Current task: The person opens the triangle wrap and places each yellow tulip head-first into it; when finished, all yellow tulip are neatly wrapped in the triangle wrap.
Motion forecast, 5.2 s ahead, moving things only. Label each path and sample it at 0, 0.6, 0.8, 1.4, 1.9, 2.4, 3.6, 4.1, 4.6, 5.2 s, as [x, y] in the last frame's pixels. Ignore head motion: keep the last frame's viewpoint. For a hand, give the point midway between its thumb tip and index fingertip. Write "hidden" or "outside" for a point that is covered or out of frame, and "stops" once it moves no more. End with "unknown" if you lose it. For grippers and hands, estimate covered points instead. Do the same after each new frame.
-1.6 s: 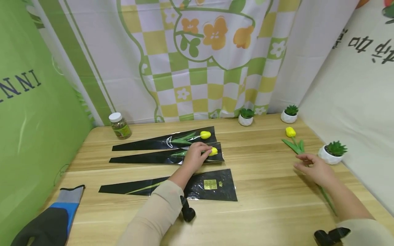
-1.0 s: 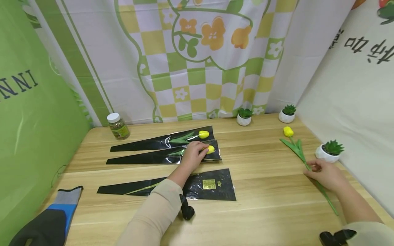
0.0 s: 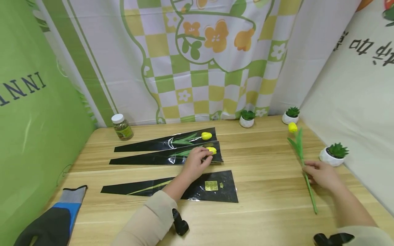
yellow tulip with green stem: [303, 163] [289, 153] [286, 151] [275, 150] [274, 150] [275, 151] [264, 156] [248, 160] [244, 161] [243, 163]
left hand: [215, 155] [226, 176] [229, 179] [228, 180] [228, 176] [226, 173] stops
right hand: [306, 164] [285, 156] [281, 154] [273, 153] [271, 153] [270, 153] [258, 159] [245, 162] stops

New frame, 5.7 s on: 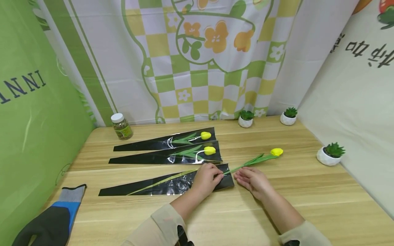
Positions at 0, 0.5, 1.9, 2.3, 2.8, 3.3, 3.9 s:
yellow tulip with green stem: [242, 166] [244, 170] [243, 170] [245, 165] [245, 165] [237, 164] [232, 166]
right hand: [244, 168] [264, 156] [270, 155] [271, 152] [270, 150] [262, 152] [258, 156]

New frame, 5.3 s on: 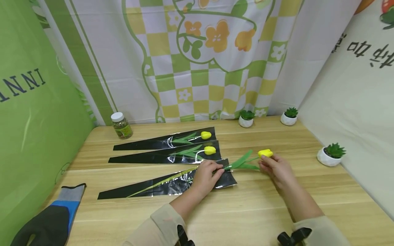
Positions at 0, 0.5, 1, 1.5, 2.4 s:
yellow tulip with green stem: [229, 167] [229, 168] [227, 170] [214, 173] [193, 178]
right hand: [263, 154] [267, 154] [265, 159] [251, 165] [236, 170]

